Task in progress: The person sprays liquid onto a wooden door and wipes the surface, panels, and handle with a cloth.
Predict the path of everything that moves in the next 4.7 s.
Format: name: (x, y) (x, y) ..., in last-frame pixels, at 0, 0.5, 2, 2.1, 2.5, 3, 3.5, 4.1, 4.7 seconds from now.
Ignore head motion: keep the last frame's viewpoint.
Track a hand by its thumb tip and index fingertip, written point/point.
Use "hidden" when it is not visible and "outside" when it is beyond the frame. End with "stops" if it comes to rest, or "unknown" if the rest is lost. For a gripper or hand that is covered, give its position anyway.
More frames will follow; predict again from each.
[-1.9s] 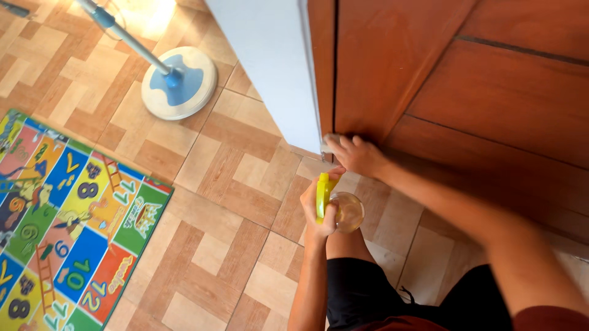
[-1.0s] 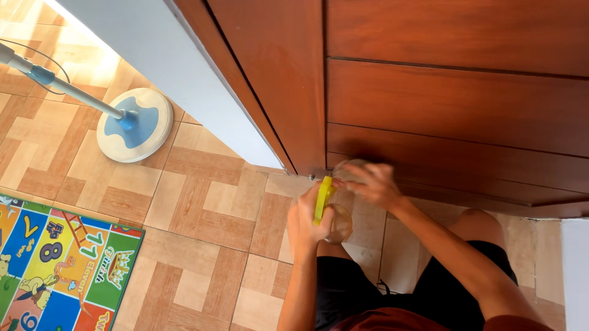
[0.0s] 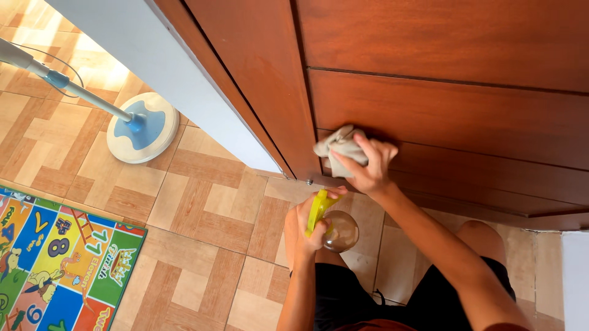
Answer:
clear spray bottle with yellow trigger: (333, 224) (335, 220) (361, 228) (365, 230) (382, 223) (373, 236) (377, 230) (360, 227) (396, 233)
beige cleaning cloth: (342, 150) (341, 168) (400, 162) (340, 154) (430, 169) (401, 161) (462, 177) (324, 156) (532, 192)
left hand: (326, 223)/(334, 199) (328, 217)/(335, 194) (351, 225)/(370, 201) (357, 227)/(377, 203) (378, 217)/(400, 199) (369, 228)/(390, 216) (370, 225)/(393, 208) (354, 223)/(373, 201) (400, 220)/(421, 211)
right hand: (341, 162)/(336, 155) (342, 184)/(335, 176) (386, 165)/(389, 154) (347, 162)/(344, 153) (430, 169)/(435, 167) (403, 170)/(421, 160) (437, 174)/(454, 167) (328, 172)/(320, 161) (523, 190)/(557, 188)

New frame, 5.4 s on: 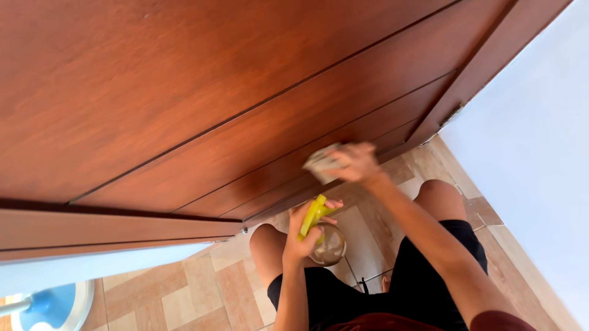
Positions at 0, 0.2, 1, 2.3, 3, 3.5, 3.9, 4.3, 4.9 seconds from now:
clear spray bottle with yellow trigger: (323, 234) (327, 235) (342, 231) (399, 202) (395, 202) (384, 202) (371, 201) (385, 202) (400, 197)
beige cleaning cloth: (327, 162) (398, 126) (391, 120) (421, 112) (427, 106) (421, 128) (370, 139) (416, 155) (433, 121)
left hand: (317, 231)/(331, 207) (319, 230)/(335, 207) (335, 229)/(354, 206) (392, 192)/(411, 169) (389, 196)/(408, 173) (377, 197)/(395, 173) (363, 197)/(380, 172) (382, 193)/(402, 173) (395, 191)/(413, 170)
right hand: (330, 173)/(327, 172) (383, 128)/(391, 116) (372, 122)/(386, 107) (410, 113)/(438, 101) (422, 114)/(442, 91) (419, 126)/(433, 109) (371, 141)/(379, 128) (409, 159)/(413, 139) (426, 120)/(444, 105)

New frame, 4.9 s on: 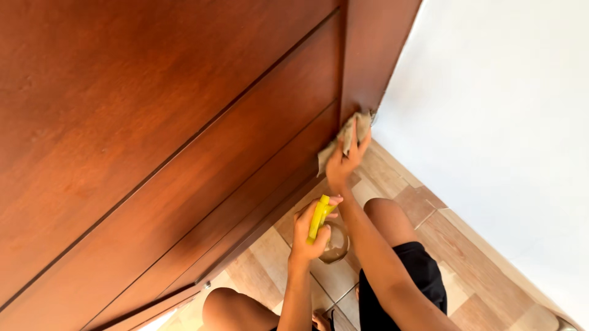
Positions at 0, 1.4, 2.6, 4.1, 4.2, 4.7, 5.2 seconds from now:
clear spray bottle with yellow trigger: (329, 234) (296, 239) (273, 258) outside outside outside outside
beige cleaning cloth: (348, 138) (323, 171) (298, 193) (185, 285) (187, 287) (192, 283) (248, 238)
left hand: (323, 227)/(334, 202) (290, 232)/(297, 210) (267, 253)/(271, 231) outside/(202, 314) outside/(189, 327) outside/(195, 330) outside/(210, 312)
right hand: (342, 138)/(352, 122) (322, 182)/(327, 158) (296, 199)/(296, 188) (199, 298)/(180, 304) (196, 303)/(179, 305) (211, 300)/(195, 300) (260, 247)/(246, 248)

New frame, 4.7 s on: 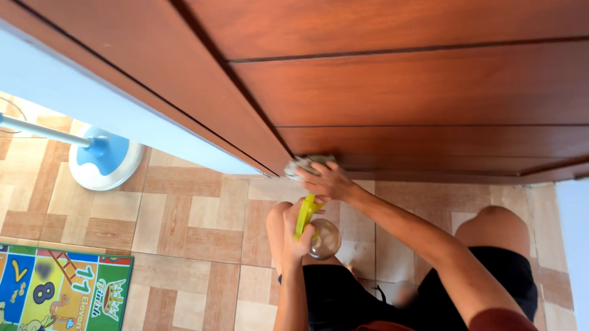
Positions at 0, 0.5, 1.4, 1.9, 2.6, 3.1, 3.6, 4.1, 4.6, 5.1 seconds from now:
clear spray bottle with yellow trigger: (318, 231) (332, 226) (395, 231) (443, 233) (437, 227) (436, 227) (439, 227) (428, 226) (412, 227) (394, 237)
beige cleaning cloth: (306, 166) (362, 172) (380, 172) (483, 177) (411, 178) (435, 173) (426, 171) outside outside (412, 128)
left hand: (311, 226)/(322, 202) (326, 221)/(340, 199) (390, 225)/(411, 208) (438, 227)/(468, 216) (433, 221)/(460, 208) (434, 220)/(463, 208) (435, 220)/(465, 205) (420, 219)/(453, 203) (405, 224)/(439, 199) (384, 235)/(416, 207)
right hand: (310, 190)/(299, 180) (365, 187)/(354, 178) (389, 186)/(375, 178) (475, 198)/(472, 194) (425, 189)/(446, 185) (437, 178)/(454, 173) (425, 174)/(433, 166) (557, 139)/outside outside (404, 137)/(407, 130)

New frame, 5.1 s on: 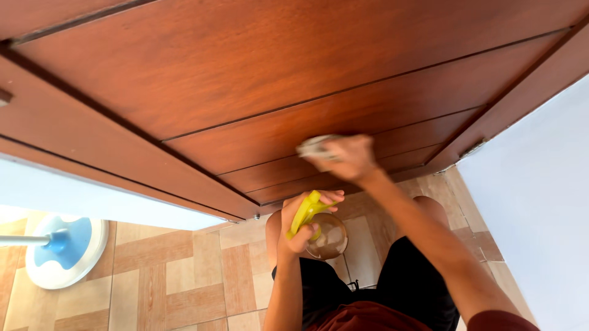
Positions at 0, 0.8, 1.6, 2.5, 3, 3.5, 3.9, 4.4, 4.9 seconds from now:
clear spray bottle with yellow trigger: (319, 229) (328, 222) (342, 195) hidden hidden hidden hidden hidden hidden
beige cleaning cloth: (320, 150) (383, 137) (418, 132) hidden hidden hidden hidden hidden outside
left hand: (312, 230)/(329, 203) (322, 224)/(341, 198) (333, 190)/(357, 159) unknown
right hand: (318, 157)/(317, 152) (378, 126)/(395, 118) (427, 124)/(452, 121) unknown

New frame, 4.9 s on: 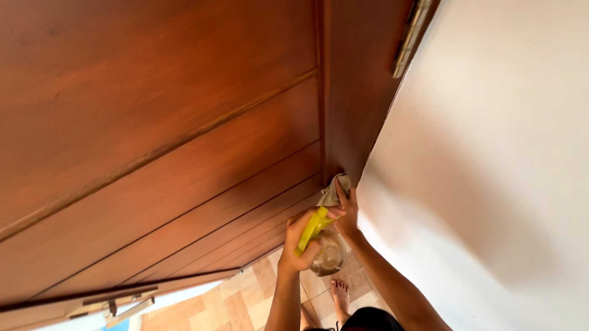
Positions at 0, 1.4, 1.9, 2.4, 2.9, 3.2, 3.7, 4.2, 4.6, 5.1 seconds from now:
clear spray bottle with yellow trigger: (322, 245) outside outside outside outside outside outside outside outside outside
beige cleaning cloth: (335, 189) (133, 266) (111, 265) (80, 303) (100, 305) (113, 317) (95, 321) (126, 308) (122, 303) (79, 324)
left hand: (314, 243)/(331, 219) outside outside outside outside outside outside outside outside outside
right hand: (335, 200)/(339, 178) (145, 248)/(141, 232) (107, 287)/(90, 270) (88, 312)/(76, 304) (126, 320)/(80, 323) outside outside (144, 305)/(123, 295) (129, 306)/(129, 290) (88, 328)/(82, 315)

